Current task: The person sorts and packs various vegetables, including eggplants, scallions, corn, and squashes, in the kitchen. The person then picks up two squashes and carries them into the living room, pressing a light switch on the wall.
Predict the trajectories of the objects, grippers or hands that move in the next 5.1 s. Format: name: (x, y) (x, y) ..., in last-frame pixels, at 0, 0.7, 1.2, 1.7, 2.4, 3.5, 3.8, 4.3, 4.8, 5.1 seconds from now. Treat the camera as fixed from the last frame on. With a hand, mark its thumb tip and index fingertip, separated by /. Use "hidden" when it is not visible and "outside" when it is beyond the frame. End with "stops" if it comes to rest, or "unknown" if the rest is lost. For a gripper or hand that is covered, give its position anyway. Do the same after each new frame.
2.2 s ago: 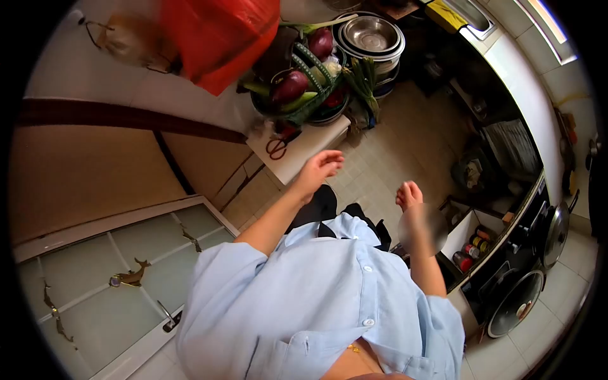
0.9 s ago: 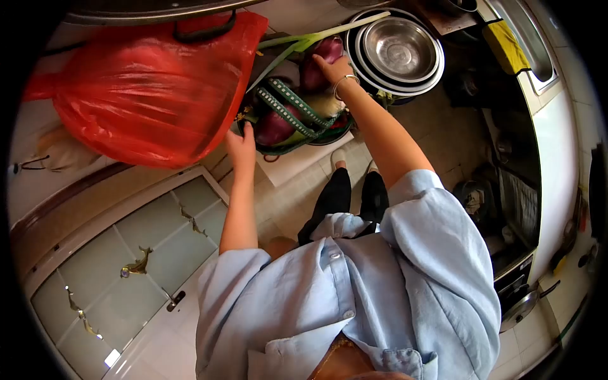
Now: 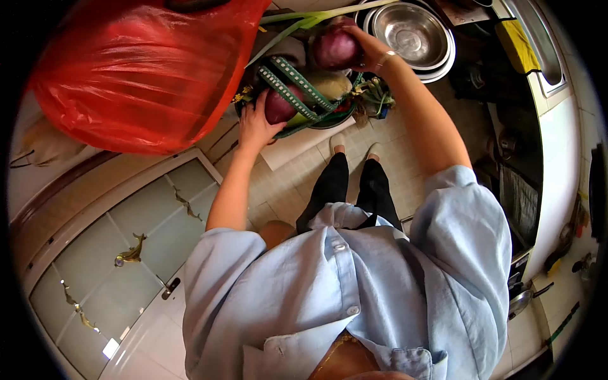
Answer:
pear-shaped purple eggplant: (335, 49) (468, 142) (564, 156) (565, 148) (571, 157) (562, 143) stops
oval purple eggplant: (281, 104) (331, 151) (558, 123) (564, 125) (557, 118) stops
plastic-wrapped napa cabbage: (328, 85) (328, 85) (328, 85) (328, 85) (328, 85) (370, 93) (397, 134) (397, 170) (402, 176) (381, 119)
left hand: (281, 123)/(266, 89) (314, 160)/(330, 134) (559, 138)/(557, 114) (560, 140)/(559, 111) (402, 167)/(409, 165) (249, 70)/(256, 66) (292, 94)/(292, 76) (296, 90)/(290, 75) (284, 78)/(283, 80) (278, 89)/(271, 78)
right hand: (341, 28)/(341, 35) (479, 157)/(464, 140) (567, 161)/(562, 150) (568, 147)/(571, 147) (556, 136)/(559, 127) (401, 109)/(396, 78) (434, 160)/(429, 131) (430, 192)/(425, 168) (432, 199)/(428, 176) (417, 149)/(421, 113)

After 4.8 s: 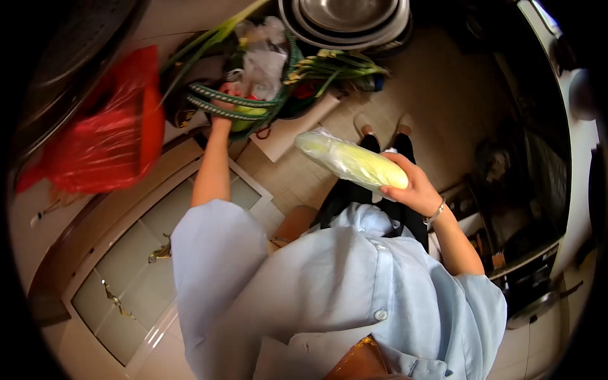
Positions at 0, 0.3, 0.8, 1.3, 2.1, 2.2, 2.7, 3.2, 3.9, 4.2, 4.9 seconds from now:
plastic-wrapped napa cabbage: (353, 161) (295, 107) (251, 79) (269, 62) stops
white plastic bag of corn: hidden hidden hidden (365, 80) (365, 80) (365, 80) (360, 83) (355, 86) (358, 83) (360, 91) (359, 88)
left hand: (232, 85)/(235, 86) (231, 96)/(224, 88) (230, 145)/(226, 135) (362, 97)/(361, 92) (348, 72)/(342, 68) (348, 67)/(340, 63) (341, 74)/(340, 70) (340, 79)/(339, 76) (342, 81)/(344, 84) (341, 80)/(343, 85) (342, 81)/(342, 79)
right hand: (384, 188)/(382, 158) (328, 134)/(323, 89) (266, 65)/(245, 55) (382, 123)/(377, 119) (361, 96)/(355, 91) (361, 96)/(355, 90) (354, 84)/(347, 77) (363, 84)/(356, 77) (370, 86)/(365, 84) (370, 90)/(365, 88) (369, 91)/(367, 88)

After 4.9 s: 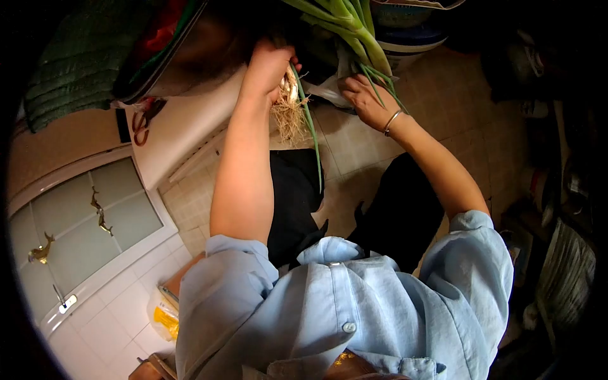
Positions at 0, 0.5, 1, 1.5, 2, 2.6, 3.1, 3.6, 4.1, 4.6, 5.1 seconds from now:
bunch of thin scallions with roots: (289, 82) (299, 80) (312, 83) (310, 90) (330, 96) (324, 87) (317, 90) (306, 82) (294, 88) (302, 85) (309, 87)
white plastic bag of corn: (331, 85) (335, 88) (340, 85) (340, 85) (354, 101) (347, 92) (343, 86) (328, 81) (334, 155) (379, 188) (442, 176)
ear of corn in green husk: hidden hidden hidden hidden hidden hidden hidden hidden hidden (326, 163) (404, 148)
left hand: (294, 49)/(295, 45) (289, 50)/(294, 51) (315, 43)/(308, 43) (309, 45)/(303, 34) (329, 52)/(316, 43) (320, 54)/(313, 39) (308, 44)/(306, 37) (304, 37)/(309, 35) (300, 55)/(300, 55) (304, 45)/(304, 39) (318, 43)/(315, 25)
right hand: (348, 98)/(347, 94) (361, 112)/(346, 103) (350, 114)/(357, 96) (345, 114)/(350, 96) (359, 124)/(364, 97) (352, 121)/(358, 95) (355, 100)/(353, 97) (322, 87)/(314, 73) (347, 136)/(327, 105) (440, 219)/(434, 194) (481, 205)/(477, 191)

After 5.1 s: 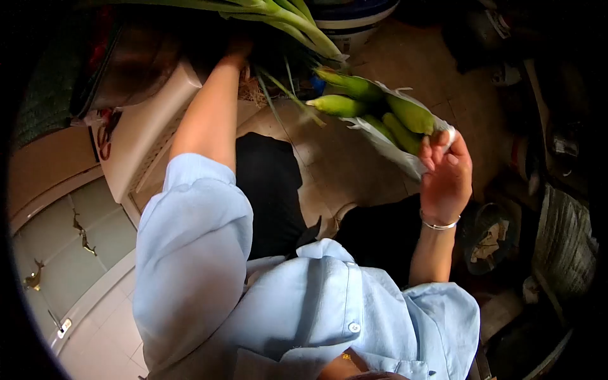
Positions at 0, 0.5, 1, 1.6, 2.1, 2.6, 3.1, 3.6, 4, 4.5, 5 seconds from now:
bunch of thin scallions with roots: (250, 74) (249, 77) (312, 74) (306, 83) (290, 88) (289, 89) (275, 94) stops
white plastic bag of corn: (391, 128) (417, 135) (405, 133) (395, 134) (394, 132) (393, 130) (397, 123) (399, 123) (412, 129) (418, 141) (432, 140)
ear of corn in green husk: (338, 105) (366, 111) (359, 103) (350, 100) (348, 100) (344, 100) (355, 101) (356, 103) (361, 107) (373, 121) (385, 127)
left hand: (253, 29)/(250, 13) (245, 42)/(243, 37) (294, 42)/(280, 32) (281, 44)/(267, 36) (270, 43)/(259, 30) (270, 52)/(257, 46) (265, 50)/(262, 38) (232, 61)/(227, 59) (266, 67)/(254, 43) (391, 101)/(381, 97) (388, 111)/(382, 103)
right hand: (452, 157)/(442, 141) (487, 139)/(478, 138) (468, 128)/(461, 128) (457, 129)/(452, 135) (457, 124)/(450, 127) (462, 128)/(455, 129) (449, 113)/(444, 120) (441, 114)/(435, 116) (456, 130)/(451, 126) (478, 171)/(475, 160) (491, 161)/(488, 142)

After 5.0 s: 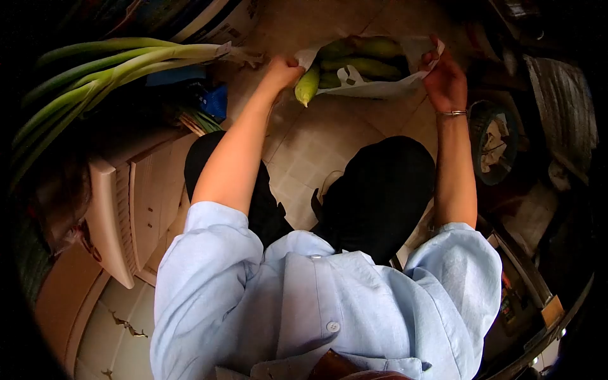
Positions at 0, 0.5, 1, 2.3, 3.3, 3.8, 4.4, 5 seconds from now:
white plastic bag of corn: (366, 69) (376, 83) (359, 88) (329, 96) (309, 96) (296, 96) (268, 112) (257, 142)
ear of corn in green husk: (307, 85) (348, 86) hidden (326, 103) (312, 103) hidden hidden hidden
left hand: (304, 67)/(296, 62) (302, 49)/(329, 56) (264, 66)/(290, 61) (230, 81)/(260, 70) (227, 84)/(248, 75) (239, 102)/(253, 86) (239, 111)/(241, 109) (244, 116)/(246, 116)
right hand: (446, 58)/(431, 38) (450, 67)/(443, 58) (288, 103)/(285, 78) (366, 115)/(342, 84) (354, 99)/(333, 84) (268, 88)/(264, 81) (286, 84)/(284, 75) (291, 79)/(290, 68)

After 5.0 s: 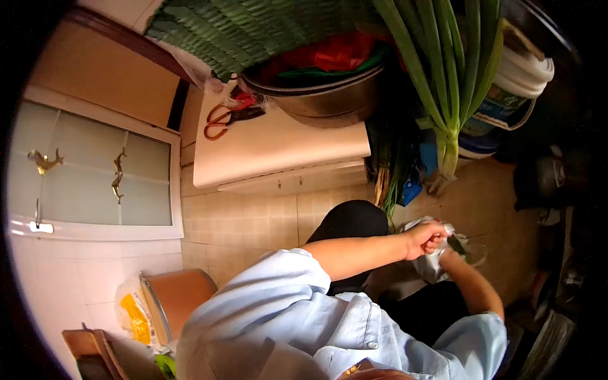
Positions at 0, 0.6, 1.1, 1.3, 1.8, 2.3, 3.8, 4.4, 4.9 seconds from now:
white plastic bag of corn: (435, 250) (437, 251) (443, 261) (446, 261) (455, 247) (454, 243) (463, 239) (458, 245) (472, 247)
ear of corn in green husk: hidden hidden hidden hidden (454, 263) (449, 249) (460, 258) (458, 259) (465, 264)
left hand: (445, 233)/(446, 234) (434, 255)/(434, 256) (450, 236)/(454, 233) (453, 244)/(459, 241) (467, 191)/(475, 185) (463, 201)/(474, 198) (457, 253)/(462, 245) (441, 239)/(446, 237) (463, 246)/(466, 244)
right hand: (447, 228)/(451, 221) (443, 230)/(448, 224) (443, 239)/(444, 231) (428, 233)/(432, 222) (460, 251)/(461, 241) (444, 251)/(454, 239) (481, 280)/(485, 270) stops

